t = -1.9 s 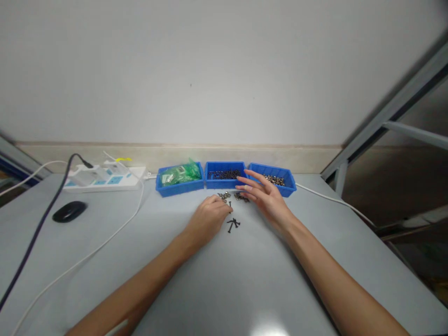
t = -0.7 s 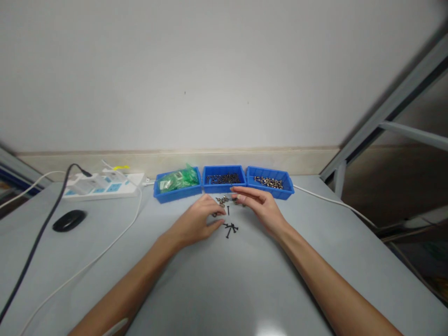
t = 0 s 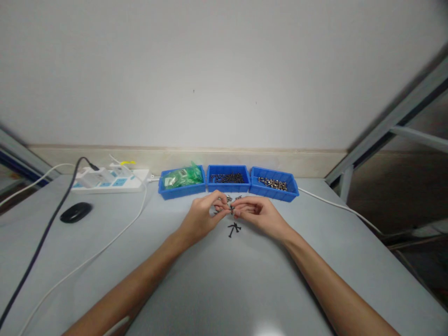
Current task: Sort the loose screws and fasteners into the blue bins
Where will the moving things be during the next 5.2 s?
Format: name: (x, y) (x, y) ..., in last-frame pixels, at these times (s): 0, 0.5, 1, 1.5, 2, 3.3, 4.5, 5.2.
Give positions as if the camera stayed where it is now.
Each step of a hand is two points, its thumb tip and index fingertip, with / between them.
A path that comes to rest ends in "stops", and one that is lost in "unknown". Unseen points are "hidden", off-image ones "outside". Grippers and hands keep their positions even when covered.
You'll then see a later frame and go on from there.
black screw: (238, 227) (238, 227) (238, 227) (238, 227) (238, 227) (238, 227) (234, 206) (233, 210)
left hand: (230, 211)/(228, 206) (225, 214)/(235, 210) (228, 217)/(230, 216) (226, 216)/(232, 216) (229, 211)/(227, 206) (233, 224)/(232, 228) (228, 209)/(229, 210) (230, 213)/(231, 213)
right hand: (234, 213)/(231, 207) (239, 204)/(238, 202) (245, 193)/(243, 179) (247, 192)/(245, 186) (237, 205)/(234, 206) (248, 195)/(244, 192) (239, 204)/(235, 202) (237, 212)/(235, 207)

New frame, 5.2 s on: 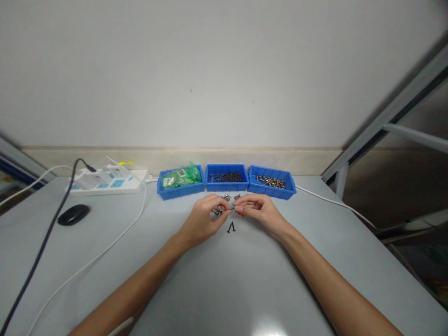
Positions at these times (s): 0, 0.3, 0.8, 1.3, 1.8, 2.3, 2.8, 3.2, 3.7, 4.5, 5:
black screw: (232, 209) (232, 209) (236, 191) hidden hidden hidden hidden hidden hidden hidden hidden
black screw: hidden hidden hidden hidden (228, 193) (227, 205) hidden hidden hidden hidden hidden
small silver fastener: hidden hidden hidden hidden hidden hidden hidden hidden (226, 204) (255, 183) hidden
left hand: (229, 211)/(230, 212) (227, 211)/(228, 211) (222, 212)/(223, 215) (220, 216)/(226, 218) (221, 202)/(220, 199) (222, 205)/(222, 201) (217, 209)/(219, 208) (218, 211)/(220, 210) (221, 205)/(222, 206) (222, 220)/(226, 217) (222, 214)/(222, 216)
right hand: (236, 210)/(234, 206) (238, 210)/(235, 206) (241, 194)/(237, 188) (245, 191)/(244, 175) (232, 195)/(229, 196) (230, 208)/(228, 204) (237, 186)/(239, 170) (243, 192)/(240, 186) (232, 206)/(229, 200) (255, 182)/(258, 180) (264, 178)/(265, 173)

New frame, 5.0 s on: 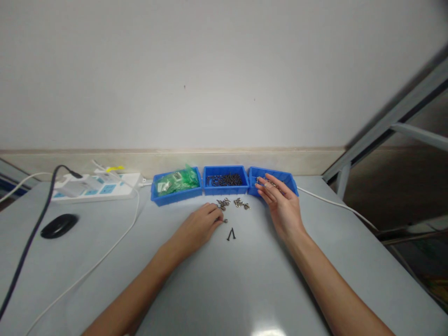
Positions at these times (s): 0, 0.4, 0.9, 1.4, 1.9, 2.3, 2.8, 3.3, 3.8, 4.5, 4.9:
long black screw: (230, 235) (230, 235) (230, 235) (230, 235) (228, 233) (225, 221) (227, 213) hidden hidden hidden hidden
long black screw: (233, 233) (233, 233) (233, 233) (233, 233) (233, 233) (233, 233) (233, 233) (233, 233) (228, 218) (226, 210) hidden
silver nut: (225, 221) (228, 214) (230, 216) (237, 210) hidden hidden hidden hidden hidden hidden hidden
left hand: (221, 220)/(222, 223) (222, 216)/(224, 217) (224, 215)/(226, 216) (228, 226)/(230, 225) (228, 237)/(229, 235) (221, 220)/(223, 223) (224, 216)/(225, 214) (233, 235)/(237, 236) (225, 219)/(226, 219) (220, 214)/(221, 209) (212, 210)/(215, 210)
right hand: (265, 182)/(266, 176) (233, 216)/(229, 210) (232, 219)/(230, 215) (238, 211)/(238, 206) (258, 187)/(263, 173) (244, 199)/(242, 194) (233, 218)/(230, 212) (241, 200)/(241, 180) (237, 209)/(234, 202) (230, 212)/(227, 205) (238, 201)/(237, 182)

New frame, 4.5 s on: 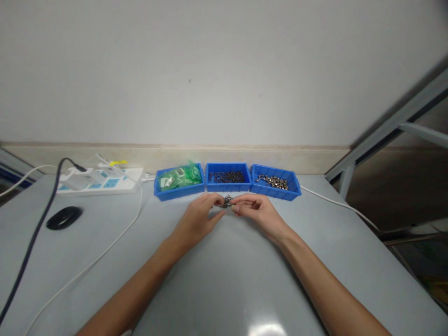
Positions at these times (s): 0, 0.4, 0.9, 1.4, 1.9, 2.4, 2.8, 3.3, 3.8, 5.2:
small silver screw: hidden hidden hidden hidden (223, 209) (226, 207) (230, 210) (234, 208) (252, 188) hidden
left hand: (222, 210)/(224, 205) (215, 206)/(217, 207) (216, 204)/(222, 202) (222, 210)/(225, 208) (222, 212)/(224, 213) (223, 208)/(224, 205) (228, 214)/(227, 207) (227, 217)/(228, 208) (224, 215)/(225, 215) (229, 212)/(222, 204)
right hand: (233, 208)/(230, 201) (241, 198)/(240, 179) (238, 201)/(235, 192) (240, 204)/(236, 196) (241, 205)/(236, 198) (237, 209)/(232, 201) (233, 216)/(231, 208) (238, 211)/(237, 205) (257, 191)/(256, 184) (233, 215)/(227, 207)

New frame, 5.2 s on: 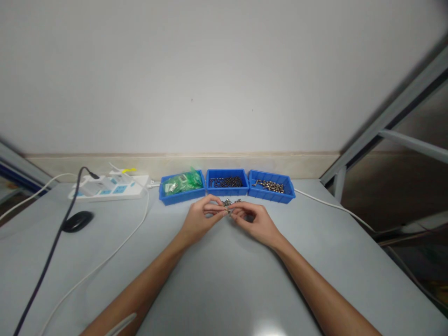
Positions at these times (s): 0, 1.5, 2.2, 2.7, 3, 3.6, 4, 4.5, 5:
small silver screw: hidden hidden hidden (224, 207) (228, 207) (246, 192) (248, 192) hidden hidden
left hand: (228, 213)/(221, 206) (224, 213)/(234, 209) (219, 213)/(228, 209) (224, 208)/(225, 205) (227, 208)/(221, 197) (221, 214)/(225, 209) (218, 214)/(225, 214) (224, 207)/(217, 198) (227, 208)/(219, 201)
right hand: (232, 216)/(226, 209) (239, 212)/(230, 204) (239, 211)/(233, 201) (238, 209)/(233, 200) (230, 213)/(228, 206) (249, 195)/(248, 191) (254, 193)/(252, 190) (232, 211)/(229, 205) (229, 212)/(228, 207)

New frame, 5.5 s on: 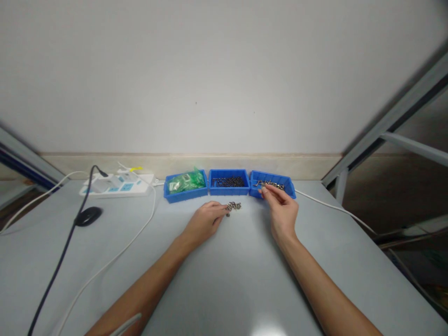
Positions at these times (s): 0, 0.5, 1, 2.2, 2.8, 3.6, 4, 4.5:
small silver screw: hidden (225, 209) (227, 206) (251, 189) hidden hidden hidden hidden
small silver fastener: (228, 215) (228, 215) (228, 215) (229, 214) (230, 208) (257, 190) hidden hidden
left hand: (223, 215)/(234, 215) (222, 214)/(226, 213) (227, 209)/(225, 204) (228, 220)/(232, 217) (229, 210)/(224, 203) (227, 218)/(233, 218) (220, 214)/(227, 214) (223, 213)/(230, 211)
right hand: (262, 188)/(264, 185) (256, 192)/(258, 186) (239, 204)/(238, 199) (252, 194)/(254, 185) (234, 212)/(231, 206) (261, 190)/(262, 183) (255, 194)/(254, 187) (254, 193)/(251, 190)

